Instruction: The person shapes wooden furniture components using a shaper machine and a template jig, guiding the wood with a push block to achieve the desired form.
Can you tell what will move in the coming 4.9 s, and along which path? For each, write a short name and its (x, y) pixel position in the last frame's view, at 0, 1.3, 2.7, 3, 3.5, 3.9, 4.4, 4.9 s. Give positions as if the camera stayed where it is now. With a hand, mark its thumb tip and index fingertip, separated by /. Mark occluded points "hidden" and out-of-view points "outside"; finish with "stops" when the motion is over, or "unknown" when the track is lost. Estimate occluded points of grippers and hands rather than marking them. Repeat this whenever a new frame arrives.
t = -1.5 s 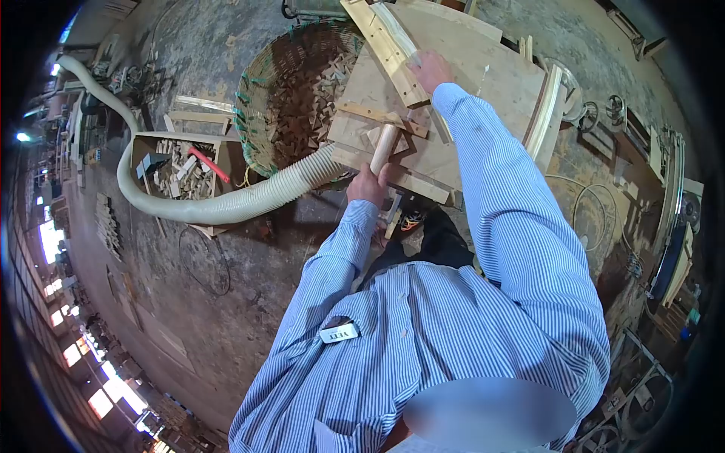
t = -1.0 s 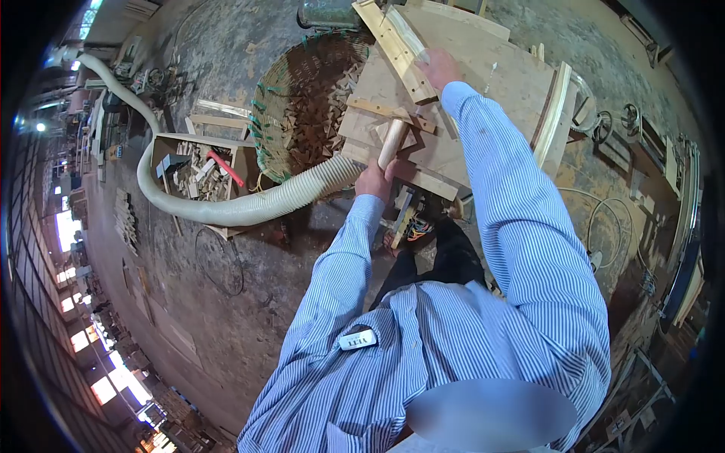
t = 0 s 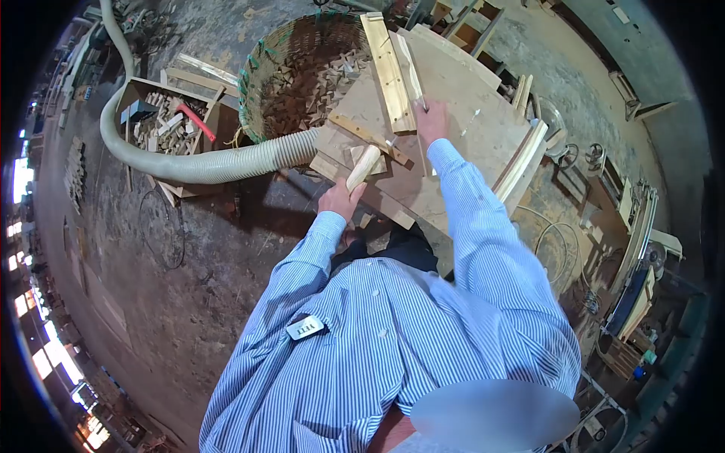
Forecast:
plywood sliding jig with wooden handle: (410, 142) (433, 105) (408, 144) (409, 137) (427, 111) (434, 102) (428, 116) (410, 137)
pale wooden strip: (420, 99) (437, 55) (412, 85) (412, 77) (428, 56) (434, 46) (437, 60) (418, 84)
left hand: (364, 185)/(345, 187) (390, 143)/(370, 147) (362, 187)/(344, 190) (365, 182)/(346, 185) (384, 152)/(364, 156) (392, 138)/(372, 139) (382, 155)/(361, 155) (365, 180)/(346, 182)
right hand: (418, 103)/(424, 100) (432, 56)/(437, 52) (410, 88)/(416, 84) (412, 81)/(418, 78) (427, 60)/(433, 57) (433, 50)/(437, 49) (433, 67)/(442, 59) (418, 91)/(421, 91)

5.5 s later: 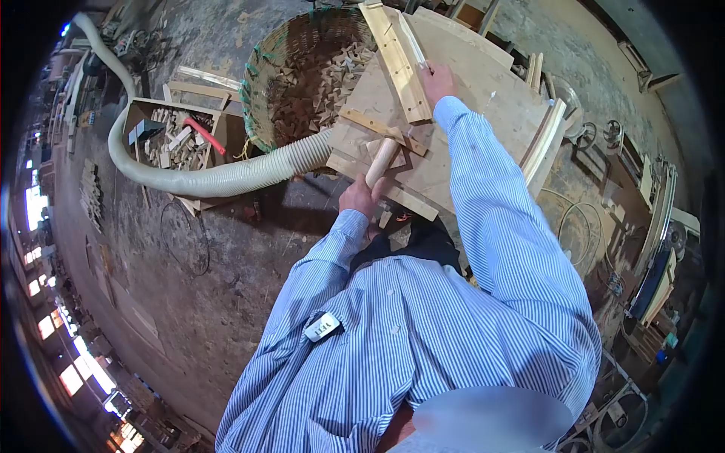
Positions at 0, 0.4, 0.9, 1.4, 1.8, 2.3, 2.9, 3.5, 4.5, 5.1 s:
plywood sliding jig with wooden handle: (424, 133) (438, 107) (446, 92) (435, 113) (424, 134) (424, 134) (438, 103) (439, 99) (422, 140) (437, 117)
pale wooden strip: (421, 61) (433, 42) (438, 30) (440, 48) (420, 66) (414, 55) (429, 35) (433, 35) (409, 50) (421, 35)
left hand: (383, 181)/(365, 186) (399, 153)/(379, 159) (405, 136)/(385, 141) (392, 161)/(371, 164) (381, 183)/(363, 186) (381, 184)/(363, 187) (400, 148)/(379, 154) (398, 146)/(377, 149) (378, 191)/(363, 192) (393, 165)/(374, 170)
right hand: (421, 67)/(426, 66) (432, 47)/(436, 45) (437, 37)/(440, 33) (443, 61)/(450, 55) (426, 81)/(430, 76) (418, 67)/(422, 63) (433, 41)/(436, 38) (434, 47)/(440, 41) (414, 67)/(419, 66) (428, 50)/(430, 46)

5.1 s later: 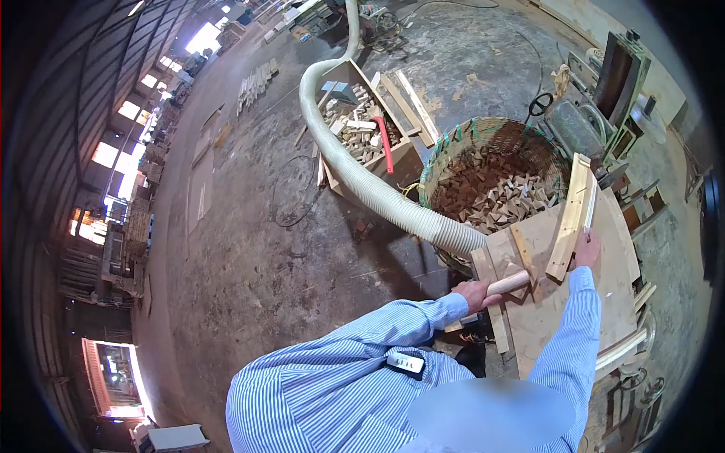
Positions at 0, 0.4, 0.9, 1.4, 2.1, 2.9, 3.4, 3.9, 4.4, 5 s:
plywood sliding jig with wooden handle: (553, 289) (572, 280) (564, 281) (540, 293) (532, 297) (568, 277) (563, 281) (539, 294) (532, 294) (561, 280)
pale wooden strip: (588, 215) (602, 210) (599, 215) (577, 237) (573, 222) (601, 208) (600, 219) (578, 228) (578, 213) (598, 201)
left hand: (499, 297)/(484, 289) (522, 288)/(507, 280) (517, 292)/(499, 284) (486, 301)/(473, 292) (477, 307)/(463, 298) (520, 288)/(504, 280) (511, 290)/(497, 281) (484, 302)/(471, 292) (479, 305)/(465, 297) (511, 292)/(496, 284)
right hand: (584, 231)/(588, 229) (598, 221)/(601, 221) (592, 228)/(598, 226) (575, 250)/(581, 251) (571, 233)/(574, 231) (600, 216)/(602, 214) (598, 229)/(605, 228) (573, 240)/(577, 240) (575, 223)/(578, 223) (595, 209)/(596, 210)

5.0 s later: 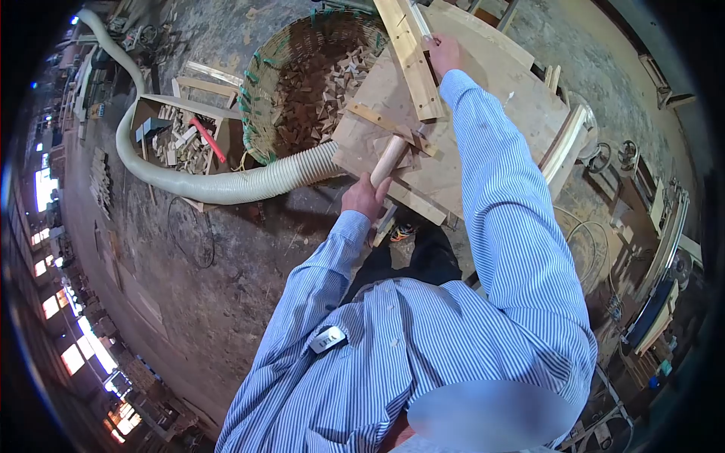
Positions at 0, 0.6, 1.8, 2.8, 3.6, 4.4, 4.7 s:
plywood sliding jig with wooden handle: (435, 130) (436, 127) (414, 167) (440, 120) (422, 155) (418, 165) (427, 151)
pale wooden strip: (423, 27) (426, 31) (398, 48) (424, 16) (409, 48) (399, 38) (406, 28)
left hand: (388, 181)/(370, 184) (390, 179)/(370, 181) (367, 219)/(351, 220) (395, 171)/(375, 173) (373, 208)/(357, 209) (367, 219)/(352, 220) (375, 204)/(360, 206)
right hand: (424, 37)/(428, 37) (428, 40)/(436, 37) (401, 58)/(408, 57) (424, 21)/(430, 21) (412, 54)/(422, 50) (401, 45)/(406, 48) (407, 33)/(412, 37)

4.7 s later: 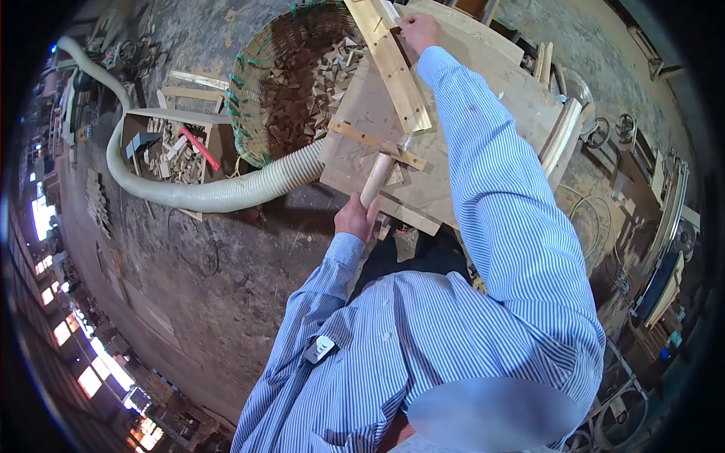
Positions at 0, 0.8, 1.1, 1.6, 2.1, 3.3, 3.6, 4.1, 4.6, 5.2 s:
plywood sliding jig with wooden handle: (427, 140) (437, 114) (431, 125) (426, 147) (421, 161) (439, 164) (426, 162) (418, 164) (415, 161) (434, 131)
pale wooden strip: (393, 15) outside (403, 4) (518, 92) (302, 226) hidden hidden hidden hidden hidden
pale wooden strip: (561, 136) (561, 136) (561, 136) (561, 136) (561, 136) (455, 112) (429, 97) (417, 83) (420, 76) (428, 54)
left hand: (379, 200)/(362, 203) (390, 171)/(371, 174) (384, 183)/(367, 184) (375, 205)/(359, 207) (369, 217)/(359, 205) (373, 217)/(354, 213) (370, 216)/(352, 216) (369, 216)/(351, 218) (371, 215)/(354, 215) (387, 183)/(367, 188)
right hand: (395, 20)/(400, 24) (404, 4)/(409, 8) (402, 13)/(411, 13) (506, 85)/(497, 84) (313, 237)/(308, 211) (472, 186)/(486, 168) (438, 152)/(451, 135) (413, 106)/(420, 95) (414, 98)/(421, 88) (427, 66)/(434, 58)

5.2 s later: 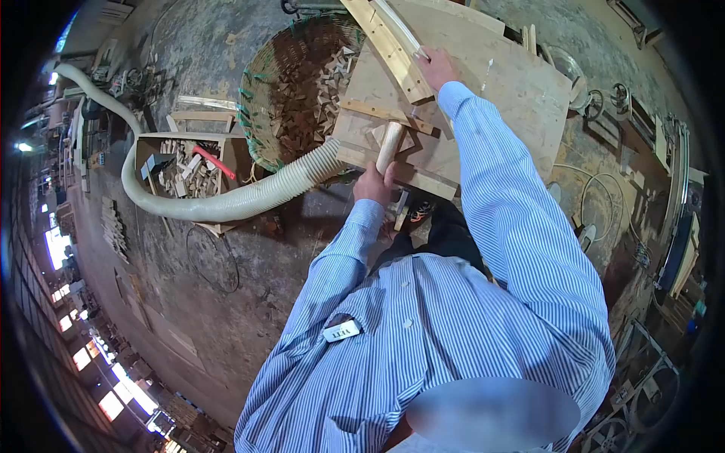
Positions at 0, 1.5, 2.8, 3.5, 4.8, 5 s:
plywood sliding jig with wooden handle: (431, 112) (419, 141) (427, 121) (434, 91) (419, 134) (423, 127)
pale wooden strip: (420, 53) (419, 93) (415, 60) (423, 34) (406, 62) (409, 56)
left hand: (394, 166)/(376, 173) (383, 197)/(367, 202) (390, 175)/(374, 182) (401, 144)/(382, 151) (385, 191)/(369, 197) (388, 184)/(371, 191)
right hand: (416, 55)/(422, 48) (416, 97)/(422, 89) (413, 60)/(418, 54) (420, 37)/(425, 31) (405, 68)/(410, 61) (407, 62)/(412, 55)

